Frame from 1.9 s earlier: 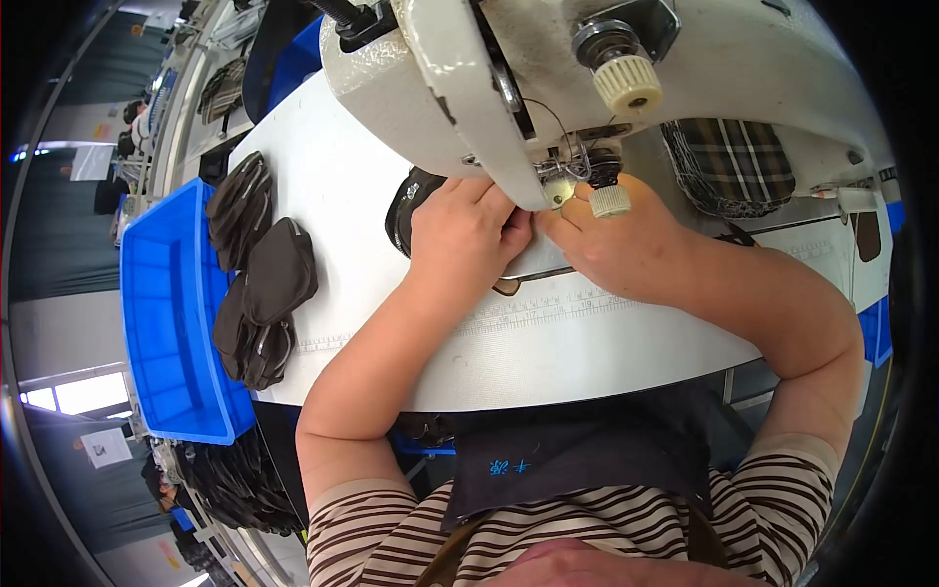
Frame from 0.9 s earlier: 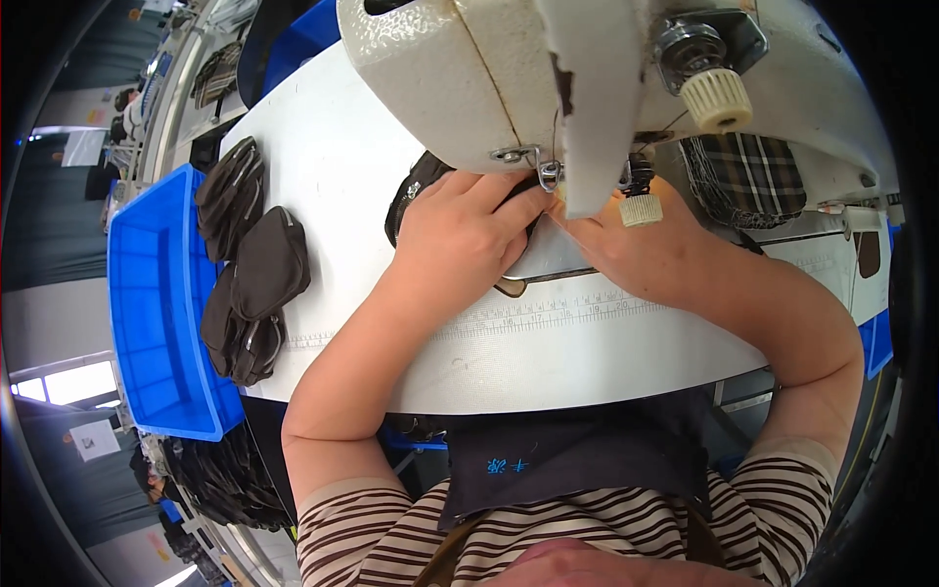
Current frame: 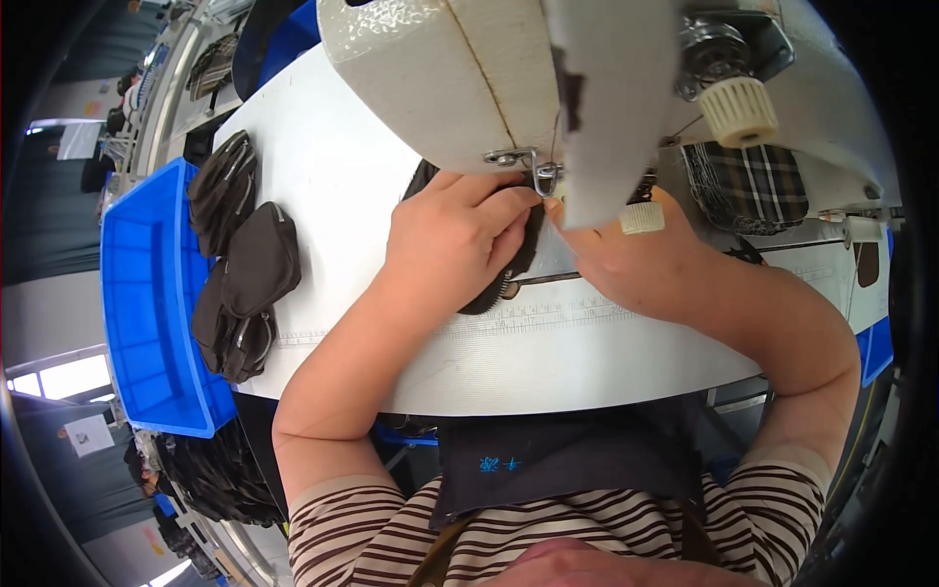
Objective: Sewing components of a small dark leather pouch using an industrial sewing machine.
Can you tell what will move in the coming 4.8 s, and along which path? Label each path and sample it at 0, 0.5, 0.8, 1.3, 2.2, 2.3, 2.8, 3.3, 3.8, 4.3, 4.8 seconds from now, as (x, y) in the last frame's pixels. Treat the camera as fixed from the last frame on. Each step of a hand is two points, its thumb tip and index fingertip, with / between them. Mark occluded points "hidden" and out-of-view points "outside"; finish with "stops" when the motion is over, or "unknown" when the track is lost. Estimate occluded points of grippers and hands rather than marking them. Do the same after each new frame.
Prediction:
left hand: (517, 212)/(531, 190) (531, 227)/(548, 197) (543, 241)/(547, 184) (471, 225)/(505, 182) (522, 253)/(547, 217) (521, 255)/(547, 214) (526, 258)/(546, 217) (525, 253)/(540, 210) (467, 225)/(493, 190) (509, 262)/(541, 234) (522, 277)/(549, 254)
right hand: (586, 239)/(582, 236) (590, 246)/(589, 244) (593, 224)/(583, 214) (573, 255)/(551, 226) (573, 305)/(569, 282) (572, 307)/(569, 284) (580, 307)/(579, 288) (582, 295)/(575, 274) (567, 305)/(565, 277) (571, 309)/(566, 281) (566, 334)/(568, 306)

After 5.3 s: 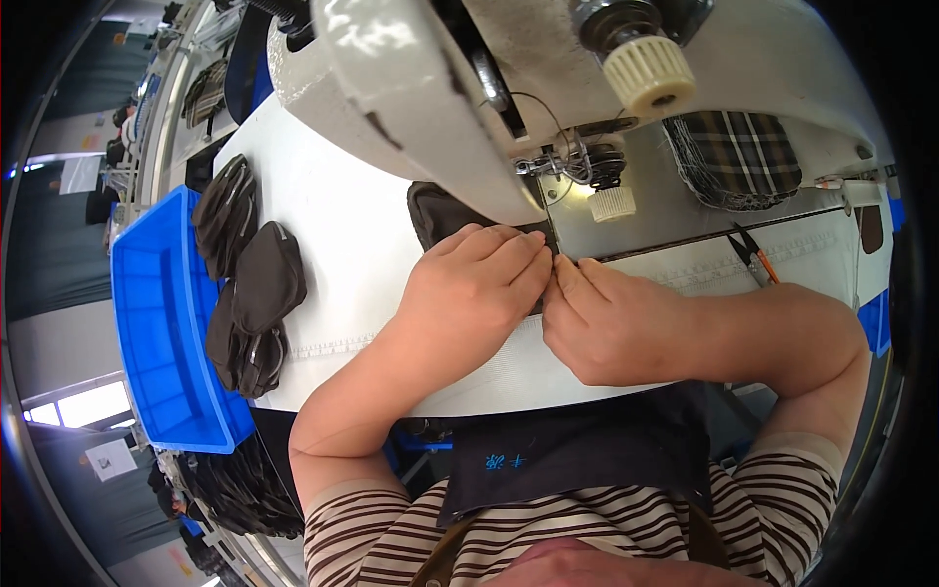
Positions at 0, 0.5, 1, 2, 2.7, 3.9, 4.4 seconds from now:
dark pouch with plaid panel: (481, 241) (487, 230) (471, 199) (463, 189) (468, 196) (468, 203) (463, 190)
left hand: (520, 285)/(546, 251) (526, 290)/(547, 244) (521, 227)/(534, 196) (487, 240)/(490, 228) (515, 219)/(516, 207) (506, 240)/(531, 217) (504, 236)/(530, 206)
right hand: (571, 329)/(569, 302) (582, 330)/(571, 300) (574, 288)/(554, 257) (569, 271)/(561, 255) (568, 277)/(545, 253) (559, 288)/(541, 261) (564, 271)/(549, 249)

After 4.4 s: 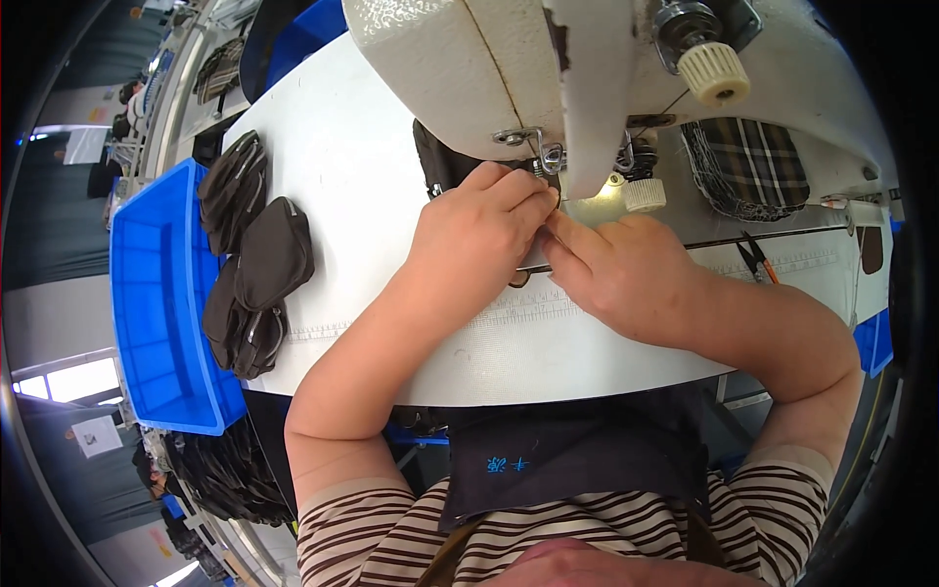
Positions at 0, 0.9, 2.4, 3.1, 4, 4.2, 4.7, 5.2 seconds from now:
dark pouch with plaid panel: (483, 179) (473, 168) (477, 175) (466, 187) (470, 186) (467, 186) (484, 209) (476, 205)
left hand: (521, 227)/(549, 199) (521, 212)/(547, 186) (504, 203)/(521, 192) (513, 194)/(538, 175) (525, 205)/(538, 187) (517, 208)/(536, 190) (541, 224)/(561, 193) (528, 235)/(551, 204)
right hand: (577, 266)/(564, 244) (575, 263)/(558, 238) (579, 254)/(563, 226) (569, 267)/(559, 248) (567, 267)/(557, 251) (567, 266)/(560, 251) (592, 274)/(585, 253) (591, 276)/(577, 252)

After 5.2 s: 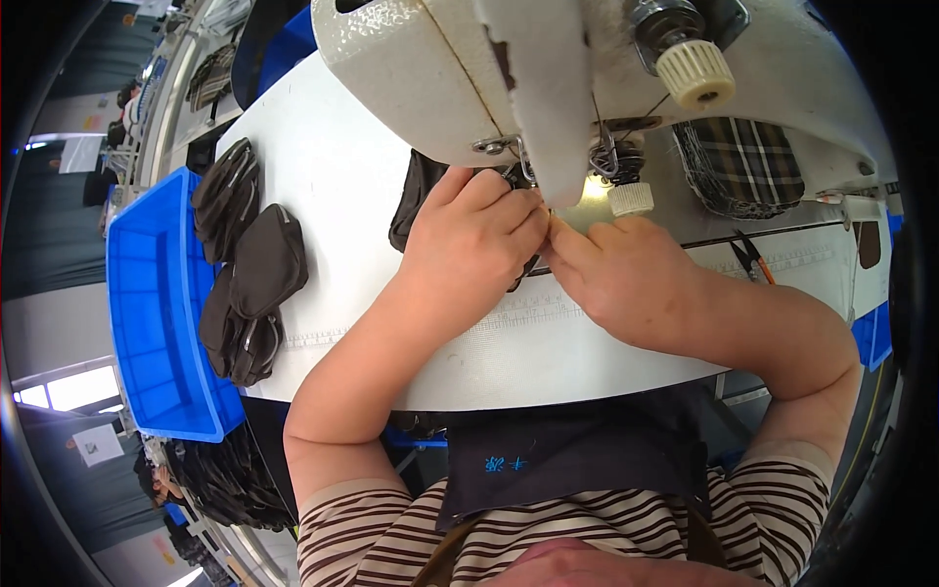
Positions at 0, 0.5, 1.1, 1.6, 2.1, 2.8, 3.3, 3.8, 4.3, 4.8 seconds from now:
dark pouch with plaid panel: (465, 210) (473, 210) (464, 200) (470, 209) (473, 215) (470, 206) (465, 190) (464, 190) (464, 197) (463, 198)
left hand: (518, 238)/(540, 207) (522, 238)/(544, 199) (517, 240)/(530, 209) (516, 235)/(541, 209) (528, 241)/(548, 213) (534, 220)/(534, 206) (512, 202)/(496, 187) (481, 210)/(500, 195) (508, 232)/(513, 212) (509, 222)/(521, 207)
right hand: (583, 278)/(568, 254) (577, 267)/(570, 249) (577, 272)/(555, 247) (583, 276)/(571, 258) (584, 279)/(573, 258) (582, 250)/(570, 234) (578, 253)/(569, 241) (577, 258)/(571, 247) (576, 232)/(543, 198) (575, 240)/(551, 223)

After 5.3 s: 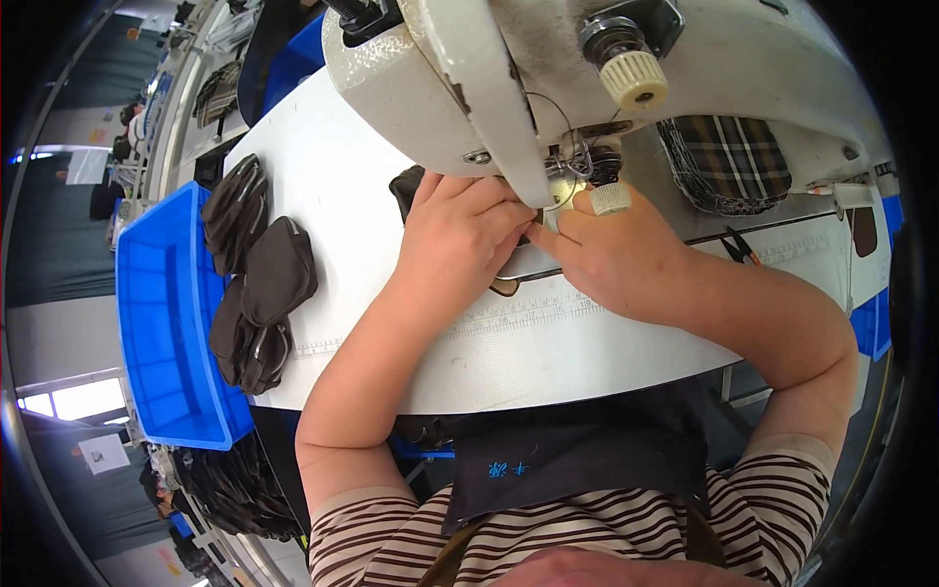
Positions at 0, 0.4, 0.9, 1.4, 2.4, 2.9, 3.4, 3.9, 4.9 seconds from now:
dark pouch with plaid panel: (464, 210) (467, 215) (467, 213) (466, 214) (460, 206) (462, 212) (466, 230) (464, 214) (453, 205)
left hand: (520, 220)/(526, 209) (524, 237)/(532, 219) (525, 223)/(533, 208) (526, 226)/(530, 210) (520, 214)/(523, 188) (520, 217)/(507, 205) (521, 228)/(510, 200) (526, 236)/(527, 219) (491, 202)/(488, 194)

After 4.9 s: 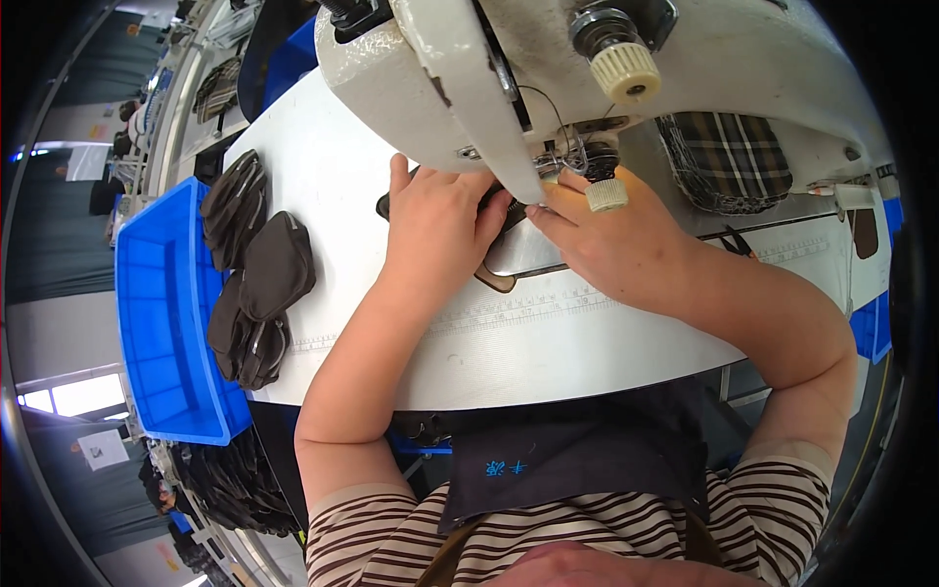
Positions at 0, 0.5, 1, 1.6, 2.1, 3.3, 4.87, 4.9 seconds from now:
dark pouch with plaid panel: (450, 201) (455, 204) (456, 216) (454, 203) (457, 205) (476, 228) (483, 230) (485, 231)
left hand: (489, 199)/(486, 190) (516, 216)/(522, 197) (513, 205)/(511, 179) (513, 216)/(520, 201) (518, 222)/(528, 206) (528, 215)/(536, 195) (509, 214)/(529, 198) (510, 216)/(530, 199)
right hand: (568, 237)/(554, 222) (566, 234)/(560, 226) (569, 239)/(558, 233) (570, 248)/(553, 236) (579, 247)/(553, 227) (587, 229)/(563, 216) (566, 281)/(558, 269) (566, 282)/(558, 270)

